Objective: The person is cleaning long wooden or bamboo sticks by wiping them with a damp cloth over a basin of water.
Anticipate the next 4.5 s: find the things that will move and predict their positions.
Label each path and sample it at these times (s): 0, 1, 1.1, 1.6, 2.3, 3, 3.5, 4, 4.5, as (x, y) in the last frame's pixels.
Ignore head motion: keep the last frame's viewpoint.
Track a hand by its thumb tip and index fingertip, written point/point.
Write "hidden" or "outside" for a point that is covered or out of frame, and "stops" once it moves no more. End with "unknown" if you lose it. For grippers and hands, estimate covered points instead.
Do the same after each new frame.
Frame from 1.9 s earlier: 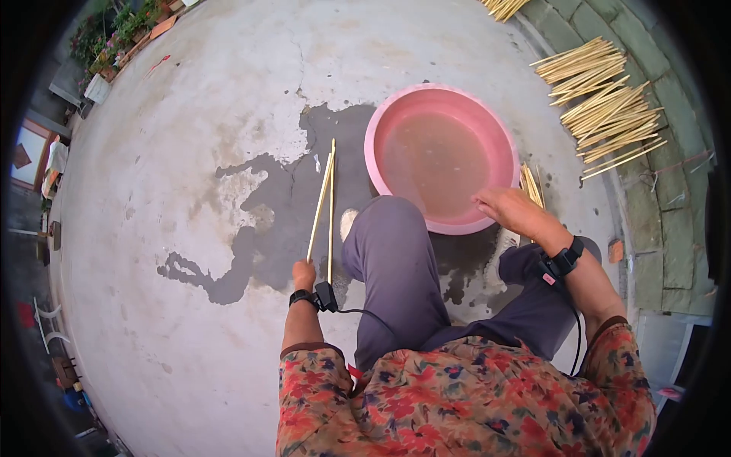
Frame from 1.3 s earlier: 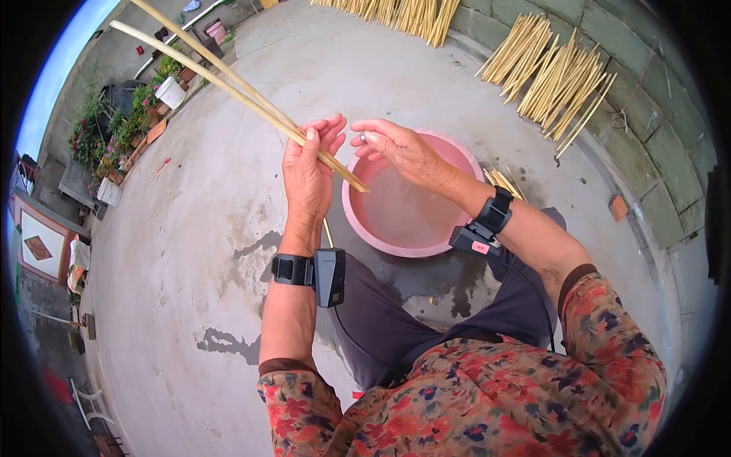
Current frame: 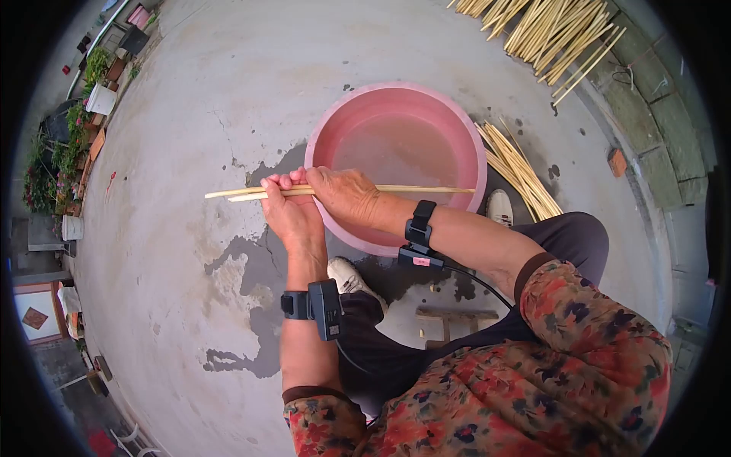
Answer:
pair of long pale sticks: (340, 190) (317, 190) (313, 191) (294, 194) (295, 196) (323, 159) (323, 147) (304, 158) (313, 138)
left hand: (273, 172)/(288, 174) (261, 181)/(276, 176) (261, 182)/(276, 175) (271, 175)/(283, 169) (299, 179)/(308, 177) (332, 140)/(343, 135) (316, 128)/(322, 122) (279, 138)/(288, 137) (326, 133)/(332, 124)
right hand: (329, 181)/(329, 174) (432, 146)/(420, 149) (447, 138)/(424, 147) (402, 176)/(401, 170) (455, 153)/(449, 154) (387, 165)/(382, 154) (396, 184)/(398, 184) (402, 186)/(404, 180) (419, 179)/(413, 179)

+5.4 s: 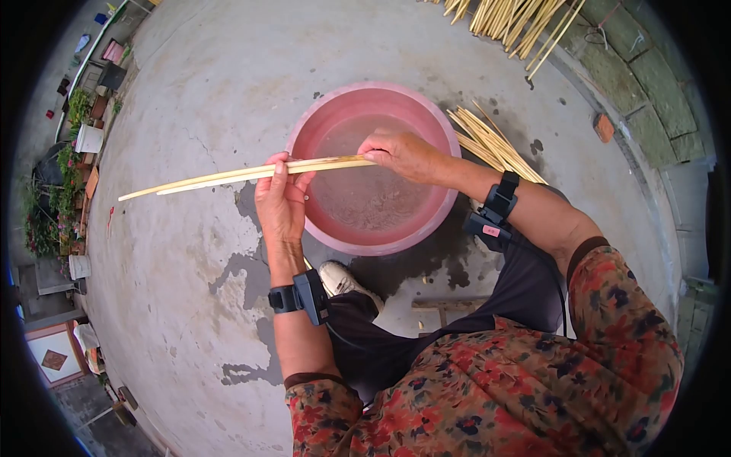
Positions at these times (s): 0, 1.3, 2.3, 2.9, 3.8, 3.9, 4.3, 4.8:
pair of long pale sticks: (254, 174) (250, 182) (250, 182) (247, 187) (277, 184) (276, 184) (275, 186) (262, 194)
right hand: (369, 154)/(367, 153) (357, 166)/(351, 163) (360, 166)/(353, 166) (358, 179)/(366, 184) (391, 169)/(384, 174) (385, 175)/(386, 179) (383, 179)/(384, 178) (381, 197)/(377, 208)

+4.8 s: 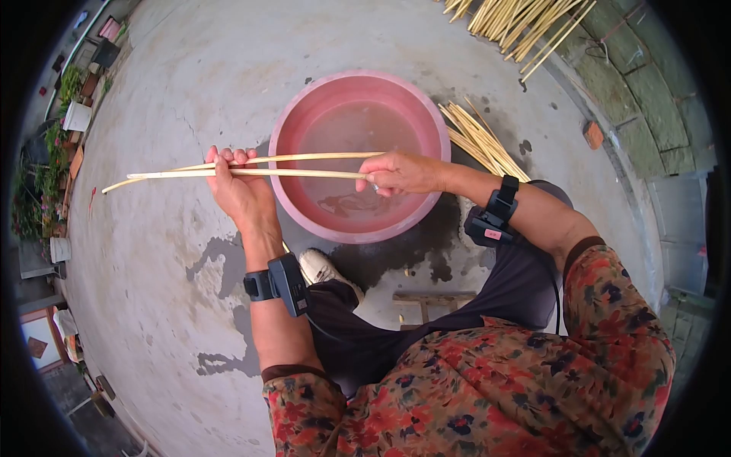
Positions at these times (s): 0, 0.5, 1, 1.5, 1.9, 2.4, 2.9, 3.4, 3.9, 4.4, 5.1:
pair of long pale sticks: (249, 167) (235, 159) (246, 152) (249, 150) (251, 161) (255, 150) (247, 156) (247, 162) (258, 161) (231, 173) (240, 177)
left hand: (215, 154)/(214, 143) (214, 141)/(225, 141) (228, 130)/(242, 137) (239, 128)/(249, 135) (223, 139)/(231, 145) (252, 126)/(258, 138) (243, 131)/(249, 140) (239, 135)/(245, 147) (245, 139)/(256, 147) (215, 154)/(229, 158) (260, 166)/(265, 163)
right hand: (372, 178)/(367, 190) (374, 170)/(369, 190) (380, 159)/(371, 172) (372, 154)/(378, 162) (399, 157)/(387, 171) (387, 161)/(376, 165) (378, 160)/(370, 169) (379, 157)/(373, 166) (372, 170)/(379, 172) (378, 167)/(388, 165) (407, 151)/(400, 158)

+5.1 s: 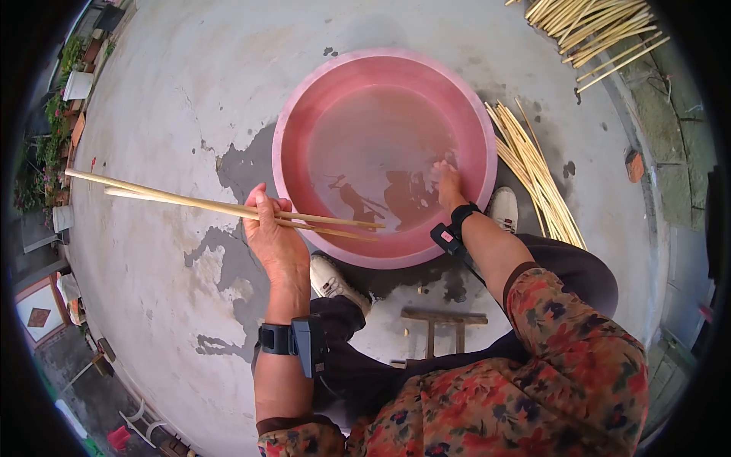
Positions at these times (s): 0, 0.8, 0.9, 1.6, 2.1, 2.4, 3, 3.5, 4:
pair of long pale sticks: (228, 208) (233, 195) (223, 195) (353, 151) (355, 191) (272, 216) (251, 225) (296, 205) (260, 207)
left hand: (255, 193)/(262, 186) (260, 177)/(275, 181) (240, 180)/(255, 186) (325, 182)/(322, 185) (315, 223)/(296, 192) (197, 207)/(231, 179) (205, 213)/(216, 203) (263, 179)/(278, 169) (220, 192)/(241, 169)
right hand: (441, 156)/(432, 161) (377, 193)/(366, 180) (388, 192)/(381, 178) (372, 219)/(369, 194) (391, 186)/(392, 170) (326, 222)/(328, 206) (438, 151)/(436, 150) (299, 200)/(292, 202) (330, 212)/(318, 194)

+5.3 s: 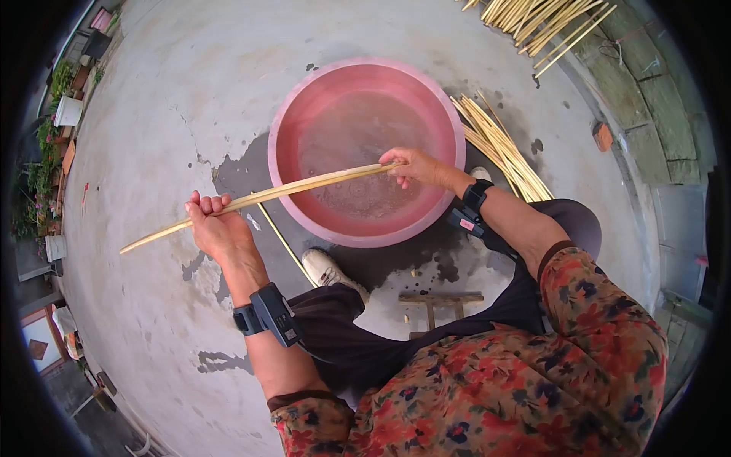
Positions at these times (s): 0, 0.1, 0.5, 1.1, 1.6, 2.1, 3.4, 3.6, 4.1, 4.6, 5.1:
pair of long pale sticks: (258, 198) (260, 195) (244, 195) (231, 204) (267, 188) (276, 176) (527, 166) (520, 161) hidden hidden hidden
single long pale stick: (286, 244) (286, 244) (286, 244) (286, 244) (286, 244) (286, 244) (286, 244) (286, 244) (286, 244) (286, 244) (252, 255)
left hand: (189, 199)/(201, 190) (187, 200)/(195, 189) (201, 191)/(201, 178) (201, 186)/(207, 174) (273, 168)/(278, 161) (256, 159)/(272, 149) (256, 324)/(255, 325) (273, 300)/(273, 301) (257, 312)/(257, 310) (326, 297)/(320, 296) (291, 293)/(292, 292)
right hand: (391, 169)/(384, 165) (392, 166)/(384, 160) (381, 155)/(366, 155) (405, 149)/(403, 152) (371, 153)/(364, 163) (343, 182)/(336, 172) (539, 187)/(536, 186) (544, 196)/(541, 192) (548, 79)/(538, 65) (392, 200)/(377, 190) (405, 202)/(393, 189)

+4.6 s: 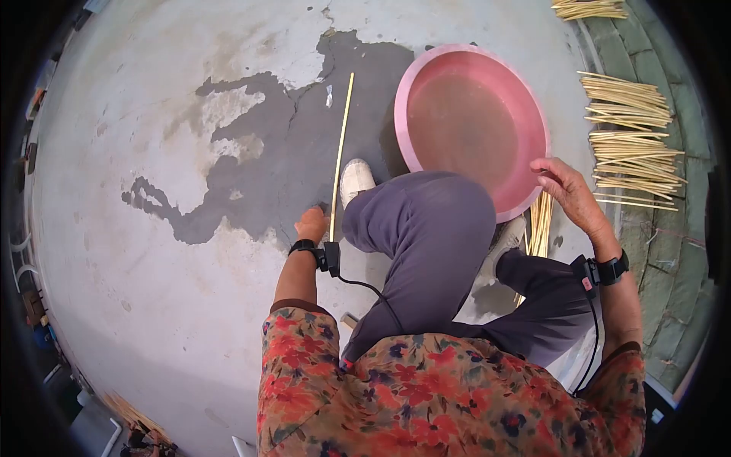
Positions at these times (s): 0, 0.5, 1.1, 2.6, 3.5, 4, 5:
single long pale stick: (340, 154) (328, 117) (584, 174) (548, 155) (560, 162) (554, 103) (546, 142)
left hand: (328, 217)/(321, 213) (309, 185)/(309, 185) (559, 170)/(559, 156) (519, 75)/(519, 92) (555, 104)/(556, 115) (489, 34)/(498, 44) (544, 64)/(551, 82)
right hand: (544, 176)/(538, 161) (541, 186)/(537, 170) (562, 173)/(568, 151) (551, 153)/(550, 148) (557, 152)/(559, 152) (620, 162)/(626, 150) (553, 139)/(557, 139)

